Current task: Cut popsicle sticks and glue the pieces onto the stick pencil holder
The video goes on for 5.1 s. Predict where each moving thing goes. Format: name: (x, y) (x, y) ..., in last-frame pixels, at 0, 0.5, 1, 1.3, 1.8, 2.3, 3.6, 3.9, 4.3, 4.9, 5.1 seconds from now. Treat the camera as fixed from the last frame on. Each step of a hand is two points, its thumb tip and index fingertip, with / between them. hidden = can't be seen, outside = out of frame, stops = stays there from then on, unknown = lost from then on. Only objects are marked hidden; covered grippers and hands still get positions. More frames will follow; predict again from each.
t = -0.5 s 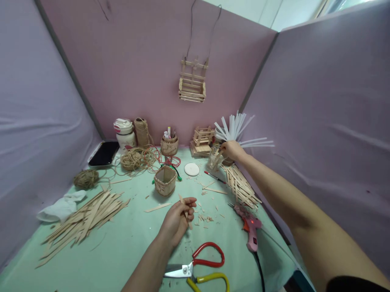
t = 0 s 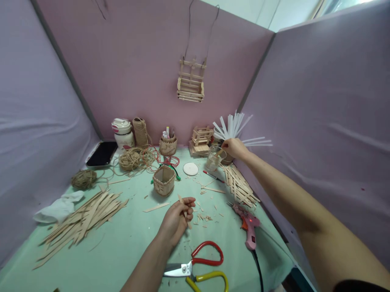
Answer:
bunch of soaked popsicle sticks: (216, 157) (215, 157) (214, 159) (214, 160) (217, 161) (218, 160) (230, 155) (220, 152) (195, 169) stops
popsicle stick: (185, 212) (184, 211) (185, 212) (185, 212) (184, 212) (184, 211) (183, 212) (182, 209) (181, 210) (193, 199) (196, 195)
left hand: (190, 208)/(194, 200) (190, 208)/(193, 200) (191, 209)/(194, 201) (191, 208)/(193, 201) (190, 207)/(192, 201) (189, 206)/(191, 200) (185, 201)/(188, 196) (183, 197)/(187, 196) (183, 198)/(187, 197) (197, 202)/(200, 208) (197, 202)/(198, 201)
right hand: (225, 148)/(222, 150) (217, 148)/(218, 148) (212, 161)/(211, 154) (219, 164)/(215, 156) (221, 162)/(217, 162) (220, 155)/(218, 156) (238, 154)/(234, 153) (230, 154)/(226, 151) (201, 169)/(198, 167) (188, 199)/(188, 200) (199, 185)/(200, 188)

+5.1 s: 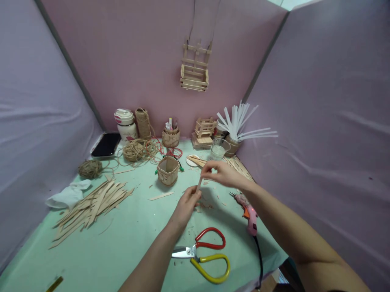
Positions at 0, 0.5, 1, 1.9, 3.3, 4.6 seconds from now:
scissors with red and yellow handles: (195, 251) (195, 251) (195, 251) (195, 251) (197, 251) (230, 248)
popsicle stick: (199, 184) (222, 149) (223, 148) (225, 147) (186, 209) (212, 228)
left hand: (200, 190)/(201, 189) (192, 187)/(193, 187) (197, 195)/(199, 193) (198, 196)/(200, 194) (190, 196)/(188, 201) (215, 221)/(213, 222)
right hand: (203, 174)/(204, 177) (225, 143)/(224, 144) (226, 143)/(226, 144) (229, 142)/(228, 143) (205, 230)/(199, 221) (231, 269)/(235, 261)

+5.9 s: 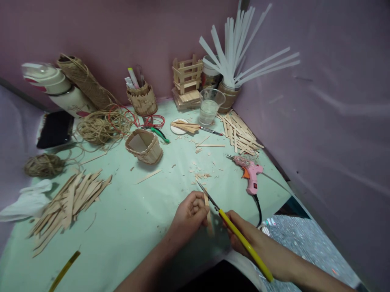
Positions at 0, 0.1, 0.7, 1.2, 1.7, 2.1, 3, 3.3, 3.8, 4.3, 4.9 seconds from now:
scissors with red and yellow handles: (222, 214) (222, 215) (223, 216) (221, 214) (221, 214) (230, 209) (234, 188) stops
popsicle stick: (208, 213) (209, 215) (210, 217) (208, 217) (208, 218) (206, 215) (90, 198) hidden hidden hidden hidden
popsicle stick: (148, 177) (148, 177) (148, 177) (148, 177) (148, 177) (148, 177) (148, 177) (148, 177) (151, 176) (81, 188) hidden
left hand: (211, 205)/(208, 203) (211, 205)/(209, 204) (212, 208)/(210, 206) (209, 208)/(208, 206) (209, 208)/(207, 205) (208, 206)/(206, 204) (93, 203)/(96, 189) (76, 197)/(72, 183) (146, 181)/(146, 176) (72, 196)/(79, 184) (194, 165)/(188, 181)
right hand: (221, 236)/(226, 233) (221, 237)/(225, 235) (219, 225)/(229, 237) (216, 224)/(224, 235) (215, 225)/(224, 234) (220, 216)/(232, 226) (224, 186)/(230, 200) (223, 187)/(229, 200) stops

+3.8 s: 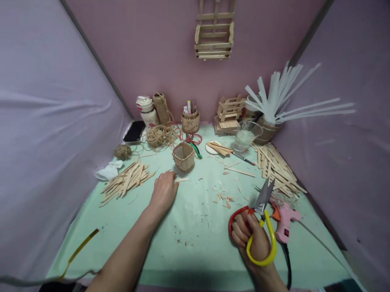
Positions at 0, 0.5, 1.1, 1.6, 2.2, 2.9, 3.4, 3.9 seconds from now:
popsicle stick: (180, 180) (138, 171) hidden hidden hidden hidden hidden hidden
left hand: (177, 182)/(178, 178) (136, 173)/(140, 167) (221, 179)/(213, 192) (217, 150)/(223, 149) (222, 151)/(224, 151) (219, 149)/(222, 150) (221, 145)/(222, 146) (218, 148)/(222, 143)
right hand: (246, 211)/(249, 228) (245, 212)/(248, 229) (246, 214)/(248, 228) (246, 215)/(245, 227) stops

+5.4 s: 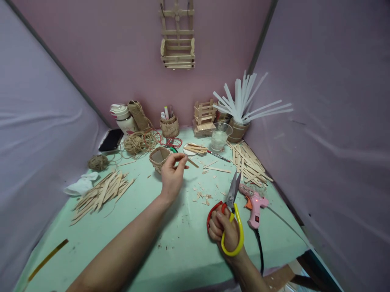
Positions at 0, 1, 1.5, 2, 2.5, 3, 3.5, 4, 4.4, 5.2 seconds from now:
scissors with red and yellow handles: (229, 208) (230, 208) (230, 208) (230, 208) (229, 207) (229, 207) (251, 200) (243, 200) (232, 204) (220, 239)
popsicle stick: hidden hidden hidden hidden (196, 143) (197, 170) (212, 196) (206, 223) (202, 233) (203, 229)
left hand: (187, 157)/(186, 157) (201, 147)/(202, 149) (200, 147)/(202, 147) (200, 146)/(201, 147) (198, 139)/(198, 140) (193, 163)/(191, 167) (202, 193)/(197, 192) (210, 220)/(212, 219) (211, 223)/(210, 224) (206, 214)/(204, 216)
right hand: (217, 210)/(222, 220) (220, 209)/(221, 218) (220, 209)/(220, 218) (220, 209)/(221, 219) (219, 209)/(221, 219) (217, 210)/(222, 219) (226, 196)/(234, 204) (219, 204)/(229, 209) (213, 210)/(221, 215) (216, 266)/(222, 259)

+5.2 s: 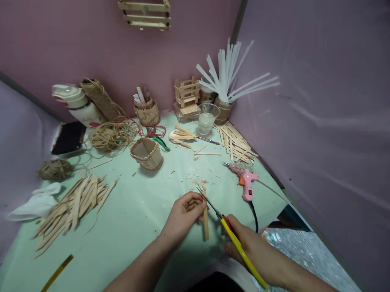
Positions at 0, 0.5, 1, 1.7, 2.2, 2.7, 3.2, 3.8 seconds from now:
scissors with red and yellow handles: (224, 221) (220, 219) (217, 217) (217, 218) (219, 219) (219, 223) (220, 223) (260, 160)
popsicle stick: (206, 217) (205, 221) (204, 225) (204, 226) (204, 226) (205, 230) (205, 230) (183, 195)
left hand: (207, 202)/(204, 204) (207, 204)/(203, 204) (205, 205)/(203, 207) (206, 207)/(202, 208) (205, 208)/(204, 209) (209, 212)/(207, 213) (208, 212)/(206, 213) (184, 180)/(183, 182)
right hand: (224, 247)/(228, 239) (218, 239)/(224, 235) (211, 230)/(219, 238) (210, 228)/(223, 238) (210, 229)/(223, 239) (210, 229)/(223, 242) (211, 228)/(224, 243) (264, 158)/(241, 165)

